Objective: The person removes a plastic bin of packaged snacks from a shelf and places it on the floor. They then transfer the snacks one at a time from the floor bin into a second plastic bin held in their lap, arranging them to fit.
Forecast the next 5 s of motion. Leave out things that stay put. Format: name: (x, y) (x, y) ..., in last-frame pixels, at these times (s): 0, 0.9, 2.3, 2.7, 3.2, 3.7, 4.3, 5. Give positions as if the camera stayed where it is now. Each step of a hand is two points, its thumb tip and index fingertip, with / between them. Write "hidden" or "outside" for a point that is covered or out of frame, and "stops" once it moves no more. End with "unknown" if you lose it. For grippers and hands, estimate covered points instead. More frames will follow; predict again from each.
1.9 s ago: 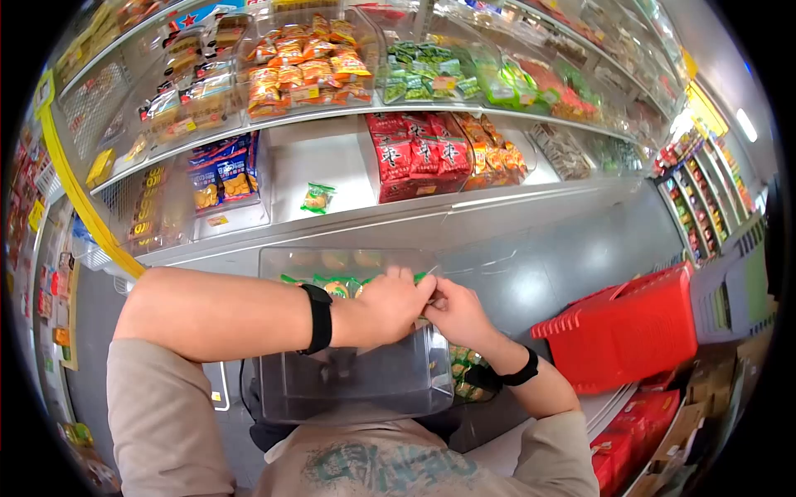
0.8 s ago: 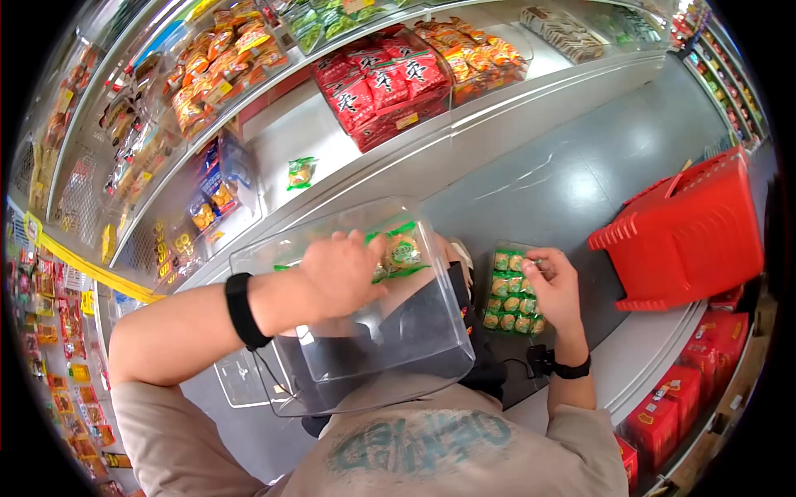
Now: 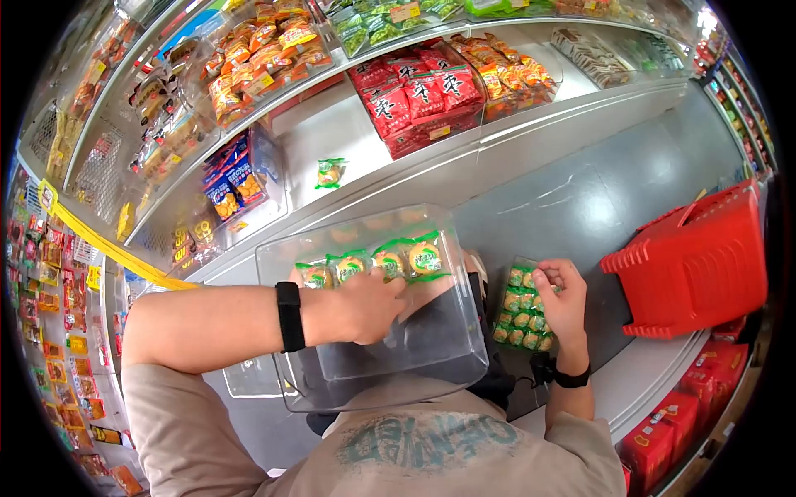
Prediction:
green-wrapped round cake: (330, 173) (330, 173) (315, 267) (330, 314) (333, 320) (335, 320) (345, 313) (324, 317)
green-wrapped round cake: hidden hidden hidden hidden hidden (554, 285) (525, 296) (415, 314)
left hand: (381, 335)/(396, 306) (320, 172)/(323, 185) (297, 303)/(330, 269) (314, 331)/(324, 316) (316, 344)/(337, 319) (319, 334)/(341, 306) (336, 348)/(353, 299) (311, 352)/(324, 330)
right hand: (535, 274)/(541, 269) (554, 278)/(559, 274) (551, 275)/(555, 273) (535, 290)/(541, 287) (550, 294)/(554, 293) (546, 293)/(552, 289) (510, 313)/(520, 294) (394, 345)/(399, 283)

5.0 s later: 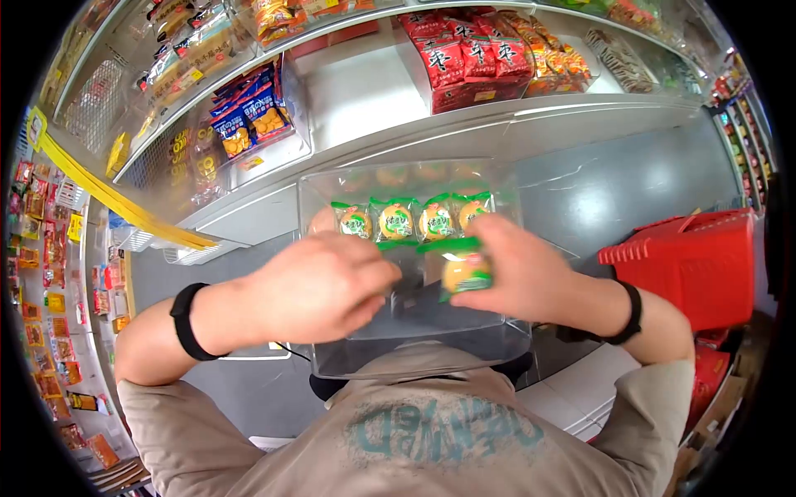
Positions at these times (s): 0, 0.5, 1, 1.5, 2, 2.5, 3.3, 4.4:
green-wrapped round cake: (463, 271) (397, 271) (401, 272) (391, 277) stops
green-wrapped round cake: hidden hidden hidden hidden (564, 273) (592, 246) (434, 286) (450, 268)
left hand: (369, 307)/(391, 279) (352, 344)/(381, 314) (365, 339)/(400, 298) (379, 327)/(407, 283) (403, 324)/(420, 283) (477, 298)/(479, 263) (428, 258)/(422, 235) (443, 301)/(457, 282)
right hand: (460, 300)/(472, 232) (403, 294)/(400, 248) (427, 302)/(416, 263) (602, 237)/(607, 240) (551, 282)/(552, 278) (600, 259)/(614, 245) (459, 317)/(445, 289) (551, 295)/(550, 294)

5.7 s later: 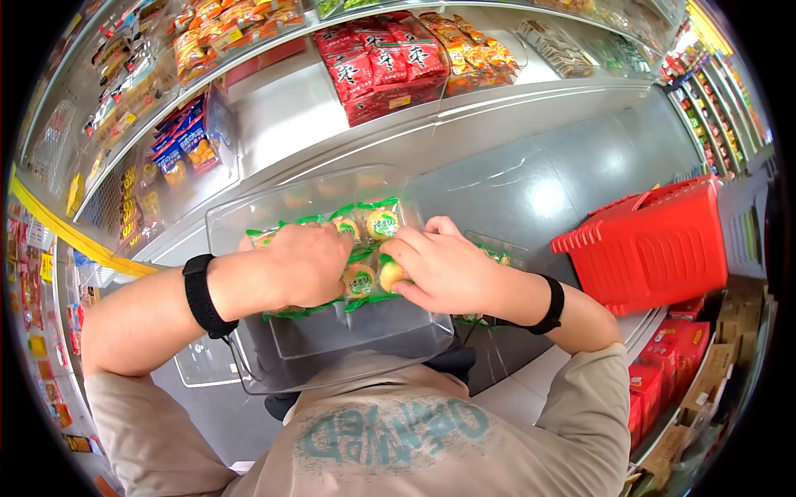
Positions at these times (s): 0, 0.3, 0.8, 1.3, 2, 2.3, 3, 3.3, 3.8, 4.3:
green-wrapped round cake: (393, 275) (392, 273) (404, 271) (410, 265) (400, 269) stops
green-wrapped round cake: hidden hidden hidden (499, 292) (360, 324) (288, 340) (299, 335) (312, 325) (297, 328) (290, 325)
green-wrapped round cake: hidden hidden hidden hidden hidden hidden (505, 281) (500, 277) (499, 276) (516, 252)
left hand: (343, 285)/(334, 253) (355, 328)/(360, 291) (381, 318)/(405, 281) (400, 305)/(423, 268) (343, 362)/(349, 304) (282, 361)/(273, 337) (282, 352)/(291, 336) (299, 357)/(314, 334) (285, 355)/(303, 334) (282, 358)/(291, 345)
right hand: (400, 289)/(388, 257) (399, 257)/(392, 234) (505, 279)/(514, 270) (490, 295)/(503, 288) (346, 345)/(358, 302) (349, 324)/(343, 286) (498, 285)/(508, 276) (486, 289)/(499, 269) (491, 288)/(502, 276) (510, 260)/(523, 246)

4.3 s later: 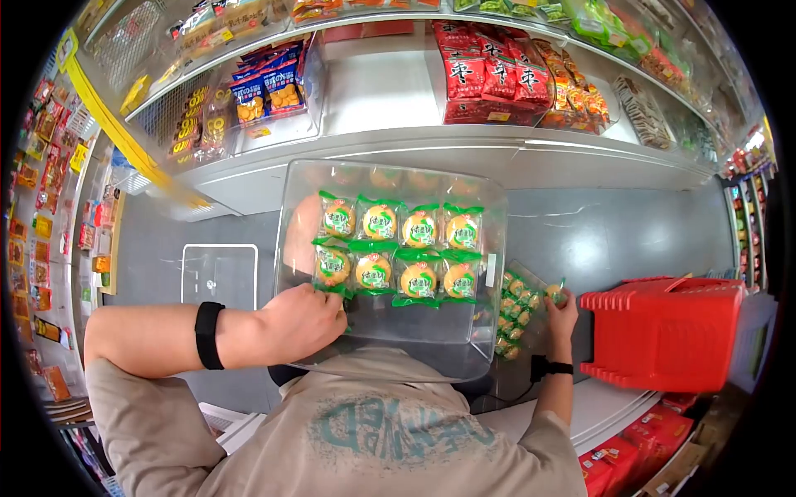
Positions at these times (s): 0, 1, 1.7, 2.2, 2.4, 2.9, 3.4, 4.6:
clear plastic bin: (391, 268) (386, 266) (374, 244) (379, 251) (370, 256) (363, 255) stops
green-wrapped round cake: (332, 265) (332, 265) (332, 265) (332, 265) (332, 265) (332, 265) (339, 202) (353, 201)
green-wrapped round cake: (336, 298) (331, 307) (306, 202) (306, 202) (306, 202) (306, 202) (293, 206) (330, 207)
green-wrapped round cake: (556, 294) (433, 263) (504, 210) (471, 310) (441, 302) (333, 253) (316, 250) (316, 250)
left hand: (317, 328)/(330, 318) (337, 375)/(341, 333) (243, 286)/(242, 285) (265, 207)/(256, 200) (268, 210)/(262, 203) (268, 195)/(299, 189) (253, 223)/(292, 218) (292, 217)/(306, 209)
right hand: (547, 300)/(562, 292) (458, 277)/(427, 245) (508, 241)/(516, 185) (475, 341)/(483, 285) (449, 336)/(444, 281) (335, 275)/(345, 250) (348, 222)/(350, 201) (388, 218)/(347, 224)

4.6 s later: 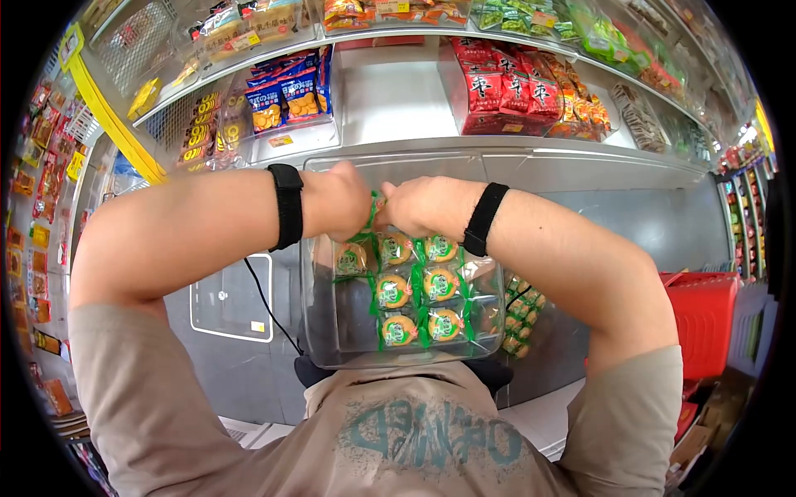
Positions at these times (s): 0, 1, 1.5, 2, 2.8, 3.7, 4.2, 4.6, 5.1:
green-wrapped round cake: (387, 211) (389, 195) (382, 208) (378, 214) stops
green-wrapped round cake: (367, 217) (362, 199) hidden hidden hidden (340, 216) stops
green-wrapped round cake: (351, 258) (351, 258) (351, 258) (351, 258) (349, 266) hidden hidden (339, 280) (339, 280)
left hand: (329, 228)/(338, 219) (354, 228)/(356, 215) (347, 231)/(342, 214) (336, 230)/(340, 209) (355, 253)/(376, 233) (361, 286)/(391, 268) (379, 287)/(405, 265) (386, 271)/(409, 243) (392, 288)/(404, 257)
right hand: (423, 227)/(380, 233) (416, 231)/(386, 219) (405, 233)/(382, 225) (406, 224)/(388, 210) (455, 223)/(433, 218) (460, 228)/(450, 217) (454, 227)/(453, 223) (452, 216)/(441, 211) (467, 225)/(447, 212)

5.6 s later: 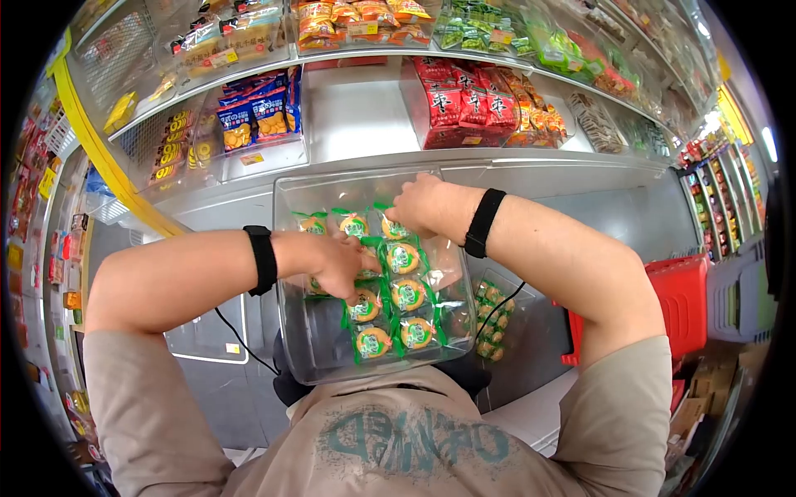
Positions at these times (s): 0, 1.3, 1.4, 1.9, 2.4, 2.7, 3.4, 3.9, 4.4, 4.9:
green-wrapped round cake: (363, 306) (363, 306) (363, 306) (363, 306) (363, 306) (363, 306) (363, 306) (370, 306) (375, 303) (379, 295)
green-wrapped round cake: (316, 286) (328, 272) (328, 272) (331, 272) (330, 273) (329, 274) (334, 281) (319, 272) (319, 272) hidden
left hand: (353, 306)/(378, 268) (314, 322)/(330, 310) (315, 324)/(331, 311) (321, 308)/(322, 287) (313, 297)/(334, 274) (312, 287)/(333, 267) (314, 310)/(327, 284) (334, 341)/(362, 326) (338, 329)/(356, 326) (346, 323)/(358, 319)
right hand: (432, 232)/(401, 220) (433, 270)/(414, 272) (430, 271)/(416, 266) (428, 287)/(421, 281) (443, 276)/(435, 270) (449, 268)/(430, 266) (435, 291)/(426, 284) (450, 318)/(434, 312) (451, 323)/(434, 313) (444, 315)/(428, 304)

